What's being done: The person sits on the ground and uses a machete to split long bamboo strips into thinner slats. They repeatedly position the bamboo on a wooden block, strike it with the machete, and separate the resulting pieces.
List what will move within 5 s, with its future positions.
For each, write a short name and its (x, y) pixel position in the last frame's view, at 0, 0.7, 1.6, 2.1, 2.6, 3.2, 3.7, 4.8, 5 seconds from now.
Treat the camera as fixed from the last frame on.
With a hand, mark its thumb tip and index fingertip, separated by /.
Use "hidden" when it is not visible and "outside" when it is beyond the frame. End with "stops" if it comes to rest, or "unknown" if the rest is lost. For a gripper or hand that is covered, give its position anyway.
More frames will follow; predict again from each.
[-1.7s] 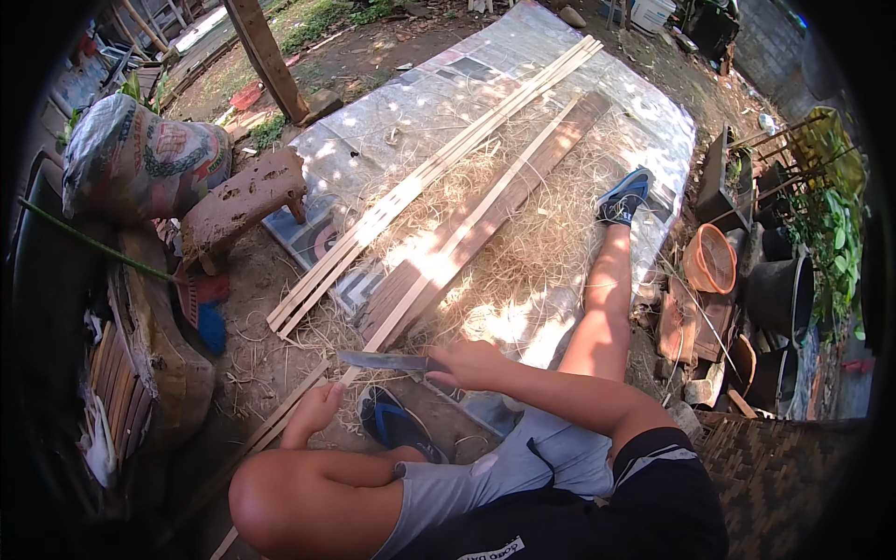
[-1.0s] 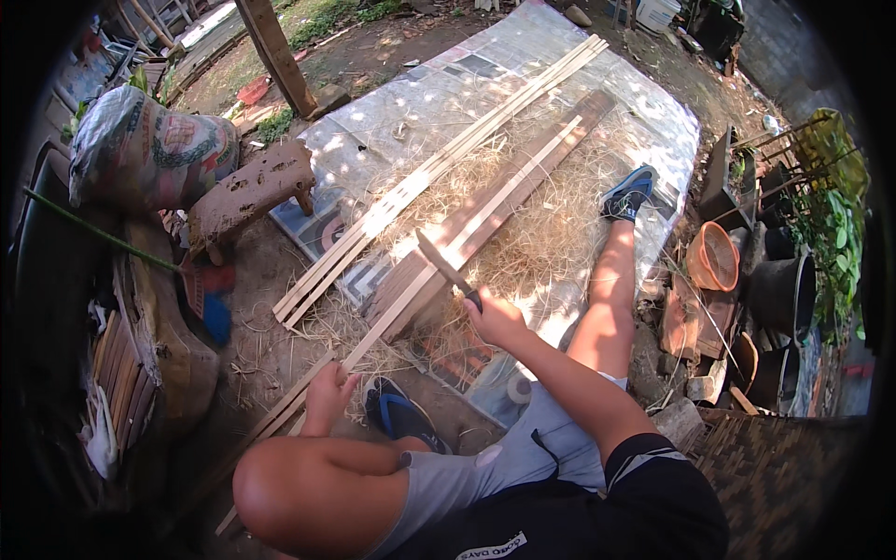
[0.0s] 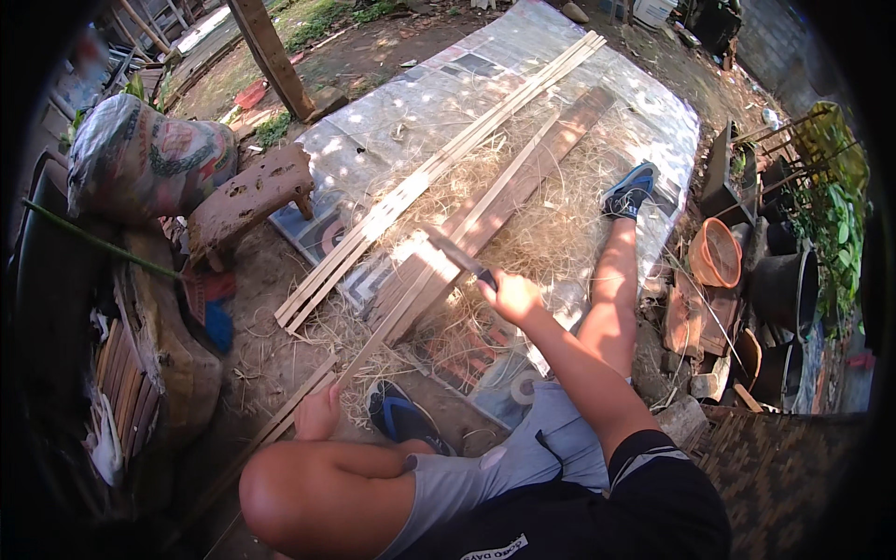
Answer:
machete with black handle: (461, 258) (428, 282) (394, 358) (509, 232) (412, 338) (467, 265) (442, 286) (441, 277) (420, 310)
long bamboo strip: (405, 301) (397, 306) (395, 321) (385, 333) (377, 345) (378, 341) (366, 356) (383, 341) (375, 345)
left hand: (338, 389)/(335, 397) (354, 370)/(350, 380) (325, 408)/(327, 431) (308, 429)/(309, 438) (345, 391)/(335, 399) (322, 403)/(322, 426) (303, 437)/(309, 450) (361, 364)/(364, 388) (347, 373)/(351, 397)
right hand: (480, 285)/(496, 280) (450, 310)/(466, 302) (436, 374)/(444, 352) (519, 261)/(532, 260) (448, 355)/(453, 331) (483, 293)/(497, 289) (470, 310)/(481, 298) (459, 312)/(473, 297) (453, 333)/(462, 316)

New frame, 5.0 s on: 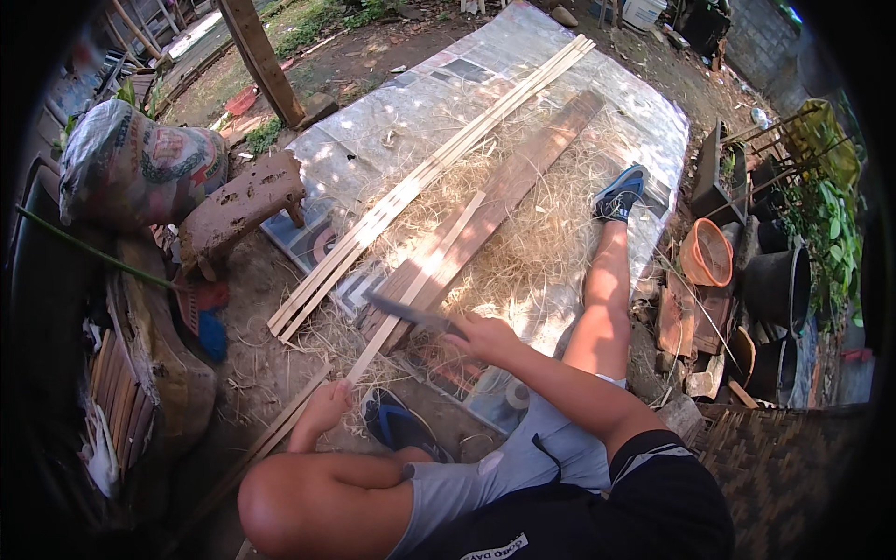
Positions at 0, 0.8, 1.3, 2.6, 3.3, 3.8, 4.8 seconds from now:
machete with black handle: (414, 316) (463, 261) (398, 340) (409, 313) (462, 264) (489, 259) (500, 259)
long bamboo strip: (370, 351) (360, 359) (363, 358) (374, 348) (368, 356) (285, 392) (257, 457)
left hand: (342, 380)/(346, 404) (353, 374)/(353, 388) (363, 370)/(353, 384) (366, 354)/(357, 366) (360, 364)/(360, 392) (338, 344)/(327, 359) (276, 434)/(265, 438)
right hand: (448, 338)/(457, 321) (478, 291)/(492, 288) (441, 340)/(450, 319) (435, 336)/(447, 324) (476, 295)/(487, 288) (504, 290)/(512, 280) (514, 289)/(518, 279)

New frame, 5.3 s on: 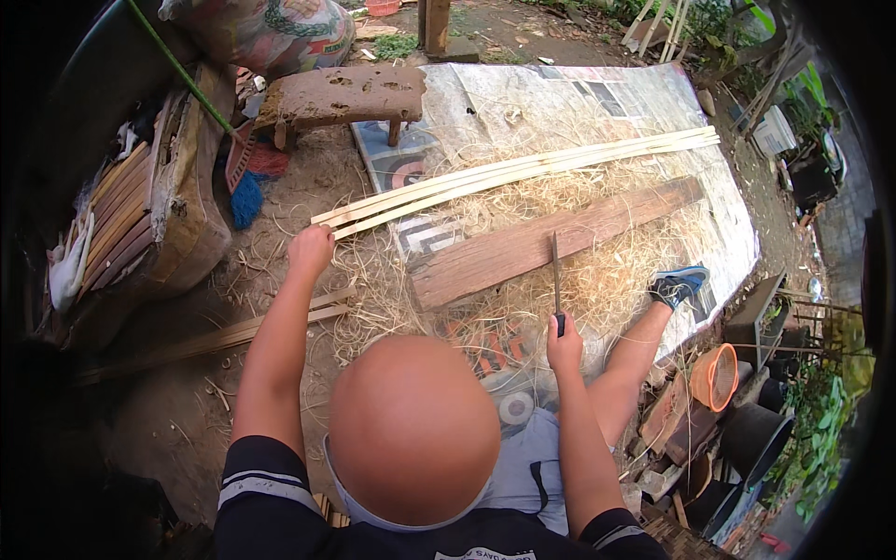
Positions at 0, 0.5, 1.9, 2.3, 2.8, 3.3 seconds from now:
machete with black handle: (557, 284) (555, 288) (470, 263) (518, 260) (410, 329) (412, 324)
long bamboo strip: (525, 168) (539, 163) (579, 222) (582, 242) (569, 238) (571, 238)
left hand: (332, 237)/(325, 236) (356, 214)/(345, 205) (550, 240)/(540, 225) (564, 256)/(564, 247) (565, 242)/(555, 242) (572, 239)/(556, 244)
right hand: (553, 319)/(563, 310) (547, 323)/(558, 314) (463, 330)/(472, 306) (483, 340)/(482, 326) (432, 371)/(435, 354) (442, 353)/(448, 338)

